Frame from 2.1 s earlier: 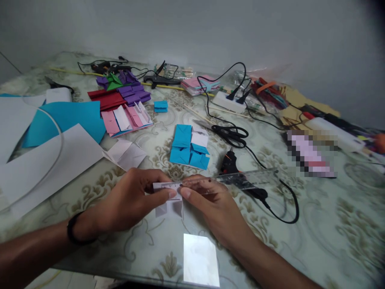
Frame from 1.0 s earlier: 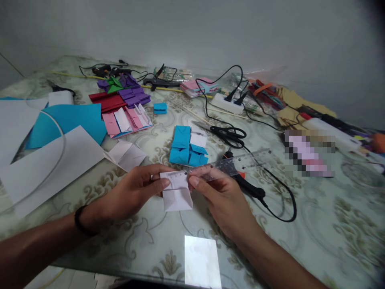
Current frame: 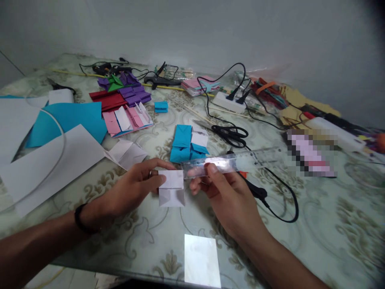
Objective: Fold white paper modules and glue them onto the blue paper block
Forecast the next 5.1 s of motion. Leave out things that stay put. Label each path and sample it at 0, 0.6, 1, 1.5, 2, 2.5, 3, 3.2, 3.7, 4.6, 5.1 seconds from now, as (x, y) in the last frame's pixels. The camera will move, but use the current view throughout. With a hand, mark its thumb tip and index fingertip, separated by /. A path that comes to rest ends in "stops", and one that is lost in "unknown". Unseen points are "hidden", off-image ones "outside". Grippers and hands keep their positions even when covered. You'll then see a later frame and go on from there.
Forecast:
white folded paper module: (171, 188) (160, 221) (163, 215) (178, 205) (174, 212) (178, 218) stops
clear plastic ruler: (232, 162) (219, 161) (203, 143) (202, 152) (200, 148) (221, 144) (188, 157) (189, 156) (175, 153) (177, 153) (181, 161)
left hand: (169, 177)/(175, 173) (177, 191)/(171, 200) (175, 182)/(167, 195) (184, 207)/(185, 198) (179, 196)/(181, 185) (164, 193)/(171, 186) (181, 203)/(171, 209) (178, 198)/(169, 207) (183, 198)/(175, 210) (178, 191)/(168, 201) (174, 201)/(163, 207)
right hand: (206, 162)/(200, 170) (182, 187)/(184, 195) (176, 190)/(180, 197) (188, 183)/(188, 191) (195, 178)/(191, 188) (201, 177)/(202, 189) (177, 207)/(188, 214) (172, 201)/(188, 211) (184, 204)/(191, 214) (188, 178)/(184, 187) (183, 188)/(189, 202)

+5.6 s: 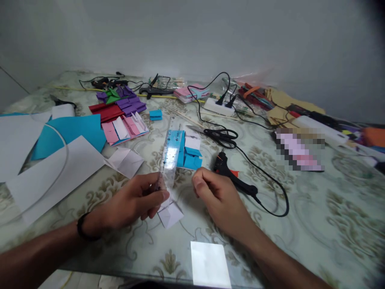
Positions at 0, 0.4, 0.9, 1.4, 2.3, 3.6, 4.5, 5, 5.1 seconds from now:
white folded paper module: (170, 212) (170, 212) (170, 212) (170, 212) (170, 212) (170, 212) (175, 219) (169, 201) (166, 194)
clear plastic ruler: (171, 155) (175, 161) (175, 165) (179, 162) (200, 168) (218, 154) (179, 170) (144, 166) (144, 166)
left hand: (169, 194)/(158, 204) (172, 199)/(162, 208) (176, 208)/(166, 216) (175, 201)/(160, 218) (166, 185)/(153, 206) (167, 196)/(173, 186) (173, 216)/(176, 213) (169, 191)/(164, 201) (165, 183)/(159, 194)
right hand: (193, 179)/(200, 195) (177, 189)/(180, 200) (182, 196)/(187, 205) (178, 186)/(177, 193) (181, 185)/(187, 197) (196, 171)/(191, 178) (189, 176)/(181, 172) (182, 181)/(174, 182) (184, 179)/(175, 178)

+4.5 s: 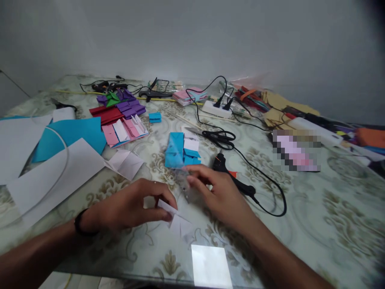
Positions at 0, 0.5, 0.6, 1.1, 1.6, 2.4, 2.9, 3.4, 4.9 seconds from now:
white folded paper module: (175, 218) (169, 201) (166, 194) (170, 199) (161, 187) (161, 194) (163, 197) (162, 198) (161, 194)
clear plastic ruler: (179, 171) (173, 207) stops
black hot glue gun: (229, 177) (229, 177) (229, 177) (229, 177) (229, 177) (227, 168) (206, 184) hidden (209, 186)
left hand: (173, 216)/(176, 213) (169, 191)/(164, 202) (165, 183)/(160, 195) (170, 195)/(164, 205) (162, 176)/(148, 191) (160, 182)/(145, 193) (163, 184)/(151, 197) (164, 186)/(153, 199) (162, 183)/(150, 196)
right hand: (188, 177)/(181, 173) (181, 182)/(174, 183) (183, 180)/(175, 179) (175, 190)/(186, 205) (227, 169)/(226, 161) (214, 173)/(220, 177) (191, 190)/(198, 201) unknown

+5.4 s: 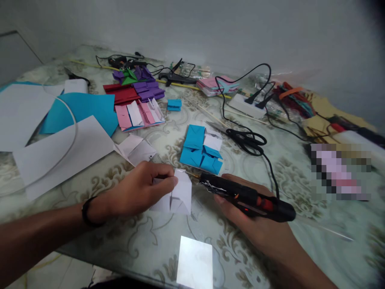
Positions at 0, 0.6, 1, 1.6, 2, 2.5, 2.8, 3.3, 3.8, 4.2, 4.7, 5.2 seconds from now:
white folded paper module: (176, 193) (175, 190) (173, 187) (173, 185) (177, 186) (180, 189) (180, 190) (179, 190) (179, 191) (177, 190) (177, 186) (176, 186)
black hot glue gun: (247, 197) (248, 197) (247, 197) (244, 196) (239, 201) (236, 205) (236, 204) (239, 204) (244, 202) (244, 202) (242, 201) (240, 202)
left hand: (177, 179)/(162, 193) (175, 175)/(159, 189) (173, 171)/(157, 185) (171, 168)/(156, 184) (172, 171)/(160, 188) (173, 173)/(157, 191) (173, 173)/(158, 191) (171, 177)/(154, 188) (171, 179)/(154, 189) (169, 177)/(154, 187) (168, 174)/(152, 185) (168, 173)/(152, 184)
right hand: (214, 191)/(230, 207) (216, 191)/(227, 204) (216, 190)/(232, 206) (214, 189)/(234, 207) (208, 194)/(227, 210) (206, 196)/(223, 212) (205, 196)/(224, 212) (207, 194)/(227, 211) (210, 191)/(233, 212) stops

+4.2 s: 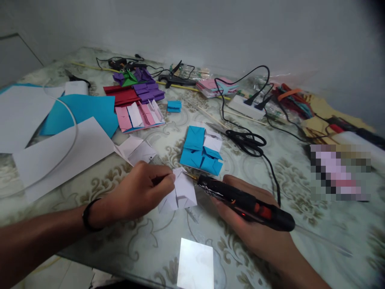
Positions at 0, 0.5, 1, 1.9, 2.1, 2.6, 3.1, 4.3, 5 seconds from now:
white folded paper module: (178, 191) (178, 187) (177, 187) (177, 184) (176, 184) (176, 182) (180, 189) (190, 197) (188, 204)
black hot glue gun: (245, 203) (243, 202) (242, 203) (248, 200) (247, 198) (272, 179) hidden (272, 189) (272, 189)
left hand: (169, 178)/(154, 189) (168, 175)/(153, 186) (169, 174)/(152, 186) (168, 170)/(151, 184) (167, 170)/(151, 183) (168, 169)/(151, 181) (172, 172)/(155, 184) (185, 188)/(194, 180) (183, 194)/(193, 196)
right hand: (212, 193)/(235, 212) (212, 194)/(235, 213) (210, 193)/(232, 212) (214, 190)/(238, 210) (217, 190)/(239, 209) (234, 177)/(244, 184) unknown

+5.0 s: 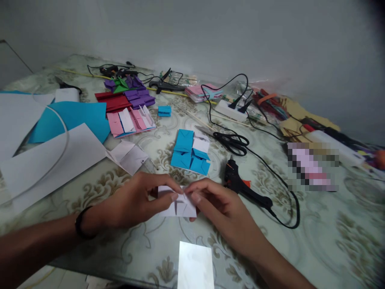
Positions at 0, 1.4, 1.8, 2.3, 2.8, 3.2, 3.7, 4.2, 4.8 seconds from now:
white folded paper module: (177, 203) (153, 164) (154, 170) (174, 195) (180, 204) stops
clear plastic ruler: hidden (170, 190) (206, 162) (245, 181) (238, 185) (231, 184) (229, 187) (228, 187) (234, 188)
left hand: (173, 195)/(183, 196) (155, 157)/(153, 146) (155, 161)/(154, 150) (173, 188)/(177, 188) (176, 191)/(179, 193) (179, 193)/(181, 188) (180, 197)/(169, 208) (179, 199)/(174, 207) (181, 201)/(181, 202)
right hand: (189, 192)/(184, 196) (189, 214)/(182, 194) (200, 182)/(203, 189) (193, 191)/(195, 176) (183, 193)/(187, 181) (183, 192)/(184, 184) (182, 194)/(186, 198) (181, 196)/(185, 207) (184, 196)/(185, 205)

